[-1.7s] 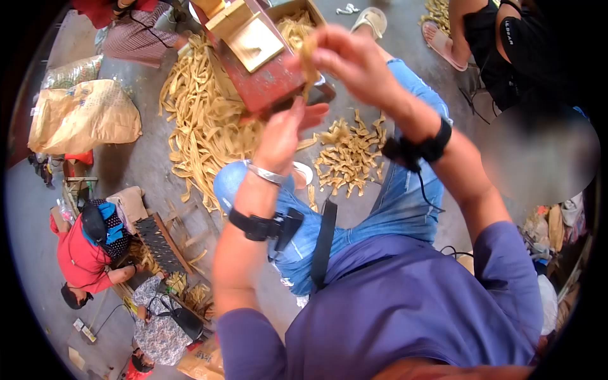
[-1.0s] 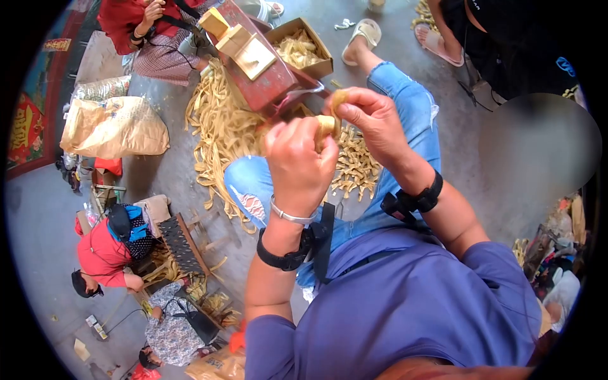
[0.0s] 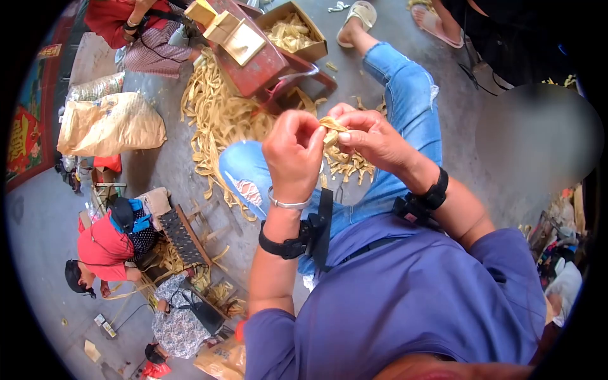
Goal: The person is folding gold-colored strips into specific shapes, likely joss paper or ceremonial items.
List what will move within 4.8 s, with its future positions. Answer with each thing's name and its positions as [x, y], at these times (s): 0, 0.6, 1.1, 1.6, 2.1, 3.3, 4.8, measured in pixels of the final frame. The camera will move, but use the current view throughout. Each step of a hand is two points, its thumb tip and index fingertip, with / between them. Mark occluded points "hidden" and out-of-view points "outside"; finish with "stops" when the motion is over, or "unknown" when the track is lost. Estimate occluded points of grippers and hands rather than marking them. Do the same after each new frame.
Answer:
long golden strip: [330, 128] [310, 121] [294, 98] [234, 42] [244, 14] [329, 96] [318, 117]
left hand: [317, 128]/[313, 119] [283, 120]/[284, 115] [282, 106]/[279, 99] [226, 49]/[228, 50] [216, 45]/[233, 48] [327, 105]/[325, 97] [298, 121]/[284, 105]
right hand: [342, 136]/[331, 137] [337, 122]/[335, 120] [309, 96]/[302, 89] [243, 34]/[242, 32] [246, 11]/[245, 12] [344, 74]/[332, 69] [342, 124]/[338, 116]

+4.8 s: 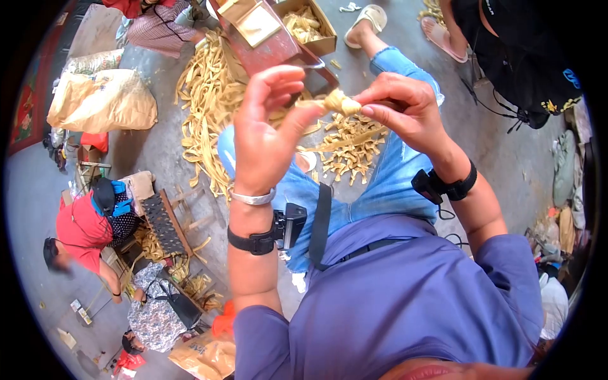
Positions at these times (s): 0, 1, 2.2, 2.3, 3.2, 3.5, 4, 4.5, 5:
long golden strip: [339, 103] [250, 16] [312, 63] [328, 68] [344, 56] [337, 69] [357, 111] [375, 130] [345, 142]
left hand: [324, 100]/[310, 82] [242, 21]/[241, 21] [297, 40]/[314, 44] [324, 41]/[327, 42] [316, 70]/[312, 67] [317, 68]/[308, 65] [344, 112]/[352, 97] [370, 149]/[364, 133] [317, 147]/[308, 150]
right hand: [363, 113]/[360, 104] [260, 9]/[260, 7] [321, 64]/[316, 56] [354, 86]/[342, 74] [357, 67]/[348, 58] [346, 62]/[337, 61] [367, 125]/[361, 108] [390, 142]/[383, 133] [376, 145]/[370, 133]

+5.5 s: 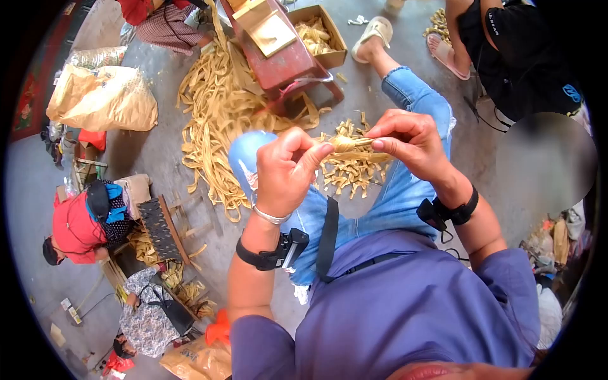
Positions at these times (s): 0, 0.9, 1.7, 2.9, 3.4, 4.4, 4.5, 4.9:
long golden strip: [344, 144] [269, 25] [322, 37] [399, 138] [366, 128] [266, 19] [265, 17] [304, 14]
left hand: [327, 150]/[317, 155] [263, 30]/[263, 35] [309, 60]/[334, 71] [383, 132]/[379, 134] [346, 127]/[348, 128] [254, 28]/[256, 28] [254, 25]/[255, 26] [298, 58]/[313, 68]
right hand: [373, 144]/[368, 136] [283, 20]/[278, 16] [323, 32]/[318, 29] [402, 143]/[394, 142] [386, 134]/[377, 125] [277, 11]/[278, 9] [276, 8]/[277, 6] [304, 10]/[297, 7]

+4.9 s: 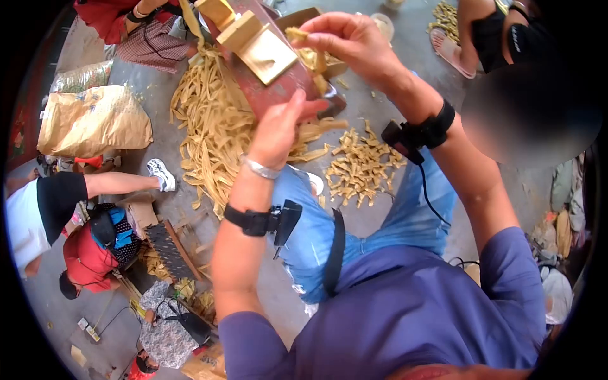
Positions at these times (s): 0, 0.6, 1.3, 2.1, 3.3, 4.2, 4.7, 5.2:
long golden strip: [306, 44] [433, 189] [408, 227] [394, 211] [266, 46] [443, 165] [426, 187] [414, 171]
left hand: [301, 95]/[318, 101] [422, 211]/[420, 209] [404, 227]/[402, 223] [366, 219]/[360, 216] [251, 57]/[254, 64] [431, 187]/[427, 168] [425, 195]/[422, 195] [414, 189]/[409, 175]
right hand: [307, 39]/[297, 33] [447, 170]/[430, 161] [415, 235]/[412, 216] [420, 210]/[415, 203] [277, 35]/[277, 30] [446, 156]/[442, 150] [424, 191]/[414, 177] [419, 186]/[404, 165]

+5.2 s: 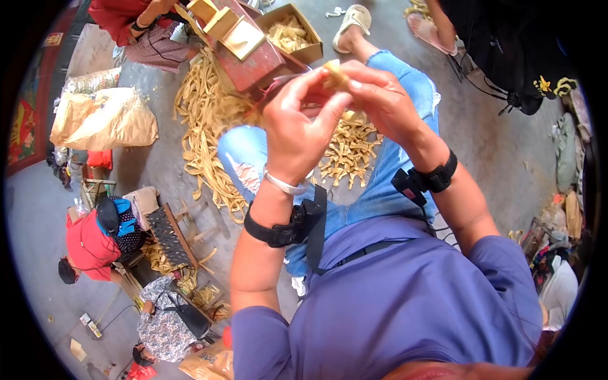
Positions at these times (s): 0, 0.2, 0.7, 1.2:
long golden strip: [335, 76] [316, 84] [283, 91] [252, 51]
left hand: [337, 89]/[332, 80] [326, 95]/[316, 104] [244, 88]/[250, 89] [245, 53]/[247, 55]
right hand: [345, 88]/[328, 75] [335, 95]/[319, 83] [316, 91]/[310, 87] [260, 47]/[255, 43]

